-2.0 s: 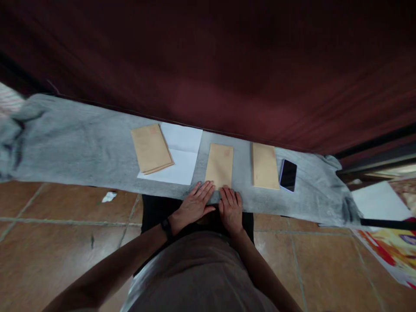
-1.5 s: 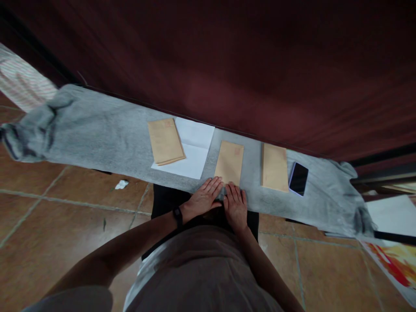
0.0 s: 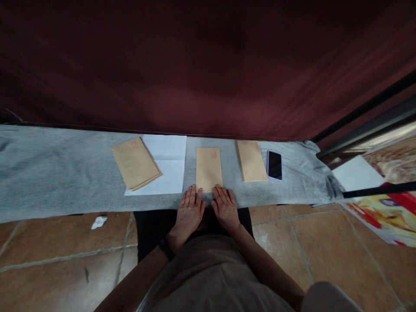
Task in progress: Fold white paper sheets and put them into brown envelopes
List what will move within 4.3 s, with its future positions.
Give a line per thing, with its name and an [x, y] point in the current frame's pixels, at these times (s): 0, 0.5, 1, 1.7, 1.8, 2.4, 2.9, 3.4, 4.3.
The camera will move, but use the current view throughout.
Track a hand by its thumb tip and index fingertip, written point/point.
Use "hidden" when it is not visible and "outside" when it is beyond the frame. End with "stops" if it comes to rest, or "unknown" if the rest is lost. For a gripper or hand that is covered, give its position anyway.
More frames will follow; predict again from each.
brown paper envelope: [209, 169] [209, 166] [208, 166] [208, 168] [209, 169] [209, 167] [209, 167] [220, 158] [207, 164]
left hand: [203, 203]/[202, 189] [208, 198]/[212, 184] [213, 201]/[214, 186] [212, 201]/[215, 187] [212, 201]/[215, 187] [203, 194]/[204, 183] [205, 186]/[197, 172] [211, 179]/[206, 172] [199, 182]/[199, 169]
right hand: [213, 202]/[213, 189] [211, 195]/[211, 183] [214, 182]/[212, 170] [209, 166]/[206, 158] [209, 164]/[206, 156] [212, 201]/[210, 187] [209, 199]/[208, 187] [223, 179]/[219, 176] [215, 193]/[212, 183]

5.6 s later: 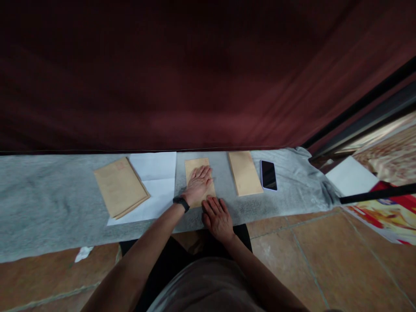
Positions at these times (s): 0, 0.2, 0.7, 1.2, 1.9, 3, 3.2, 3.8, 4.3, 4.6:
left hand: [210, 181]/[212, 171] [208, 203]/[211, 190] [200, 227]/[200, 208] [200, 231]/[198, 209] [200, 230]/[197, 209] [195, 205]/[191, 206] [195, 202]/[190, 201] [193, 204]/[189, 199] [211, 199]/[211, 189] [211, 182]/[212, 173]
right hand: [205, 215]/[203, 202] [205, 216]/[203, 204] [209, 216]/[207, 204] [216, 208]/[214, 199] [211, 202]/[214, 202] [207, 205]/[210, 206] [209, 204]/[212, 205] [200, 216]/[197, 203] stops

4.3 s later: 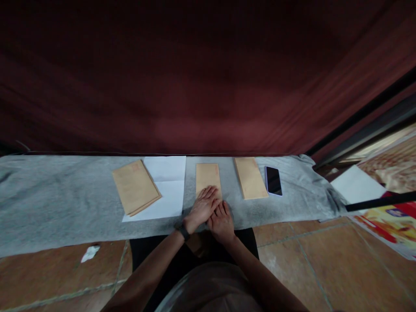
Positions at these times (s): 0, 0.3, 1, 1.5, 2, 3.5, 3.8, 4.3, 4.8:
brown paper envelope: [208, 181] [209, 182] [208, 182] [209, 184] [209, 184] [222, 174] [212, 183] [205, 183] [205, 183]
left hand: [219, 201]/[219, 191] [219, 185]/[220, 177] [210, 215]/[211, 200] [206, 226]/[207, 210] [199, 215]/[209, 209] [208, 199]/[206, 194] [216, 202]/[211, 203] [201, 202]/[199, 200] [210, 213]/[212, 205]
right hand: [207, 217]/[207, 206] [205, 216]/[206, 204] [206, 217]/[207, 204] [212, 218]/[214, 203] [218, 213]/[216, 203] [227, 194]/[224, 192] [217, 204]/[217, 202] [217, 217]/[214, 206] [215, 217]/[212, 205]

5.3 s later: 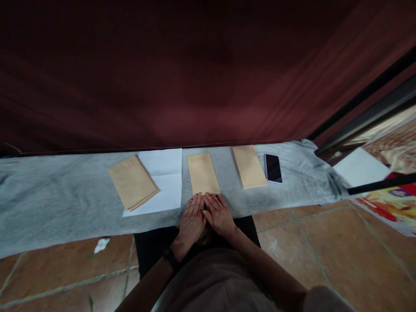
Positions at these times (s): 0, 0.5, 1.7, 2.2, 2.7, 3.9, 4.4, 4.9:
brown paper envelope: [203, 174] [202, 174] [202, 175] [202, 175] [203, 175] [203, 175] [203, 171] [215, 174]
left hand: [203, 212]/[204, 198] [210, 210]/[209, 196] [212, 213]/[211, 197] [210, 213]/[209, 197] [207, 215]/[204, 199] [200, 197]/[193, 188] [205, 190]/[203, 184] [212, 194]/[207, 186]
right hand: [205, 210]/[204, 198] [215, 207]/[212, 195] [218, 209]/[217, 194] [215, 213]/[212, 199] [211, 213]/[208, 199] [214, 207]/[215, 194] [218, 196]/[215, 188] [216, 195]/[215, 199]

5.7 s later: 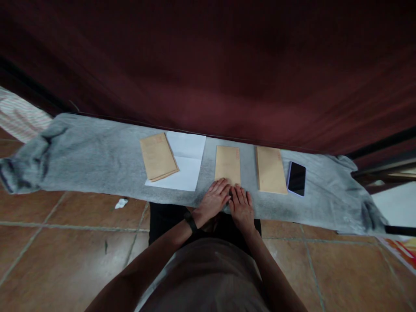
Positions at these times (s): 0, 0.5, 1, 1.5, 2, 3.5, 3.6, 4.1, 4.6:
brown paper envelope: [228, 166] [227, 166] [228, 167] [228, 166] hidden [274, 168] stops
left hand: [227, 196]/[230, 185] [231, 209]/[233, 190] [229, 207]/[230, 190] [221, 197]/[226, 185] [218, 194]/[221, 179] [218, 197]/[225, 189] stops
right hand: [231, 202]/[231, 189] [231, 203]/[232, 189] [238, 196]/[239, 187] [233, 189]/[234, 191] unknown

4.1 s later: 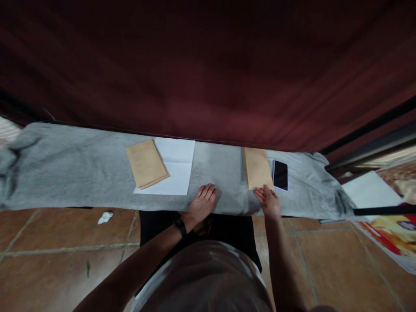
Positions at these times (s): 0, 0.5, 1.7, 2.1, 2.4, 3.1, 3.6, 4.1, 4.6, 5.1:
creased white paper sheet: [171, 165] [171, 165] [171, 165] [171, 165] [171, 165] [170, 164] [174, 160] [201, 177] [218, 172] [215, 175]
left hand: [211, 200]/[218, 191] [211, 200]/[218, 192] [210, 199]/[217, 191] [210, 199]/[217, 191] [204, 195]/[203, 182] [182, 193]/[185, 191] [165, 180]/[162, 184] [220, 202]/[226, 198] [231, 210]/[234, 208] [215, 196]/[215, 186]
right hand: [264, 184]/[263, 189] [265, 183]/[265, 189] [263, 183]/[263, 188] [264, 185]/[261, 190] [256, 189]/[253, 193] [233, 190]/[229, 189] [232, 191]/[229, 189] [231, 186]/[229, 183] [237, 189]/[238, 181] [234, 185]/[233, 177]

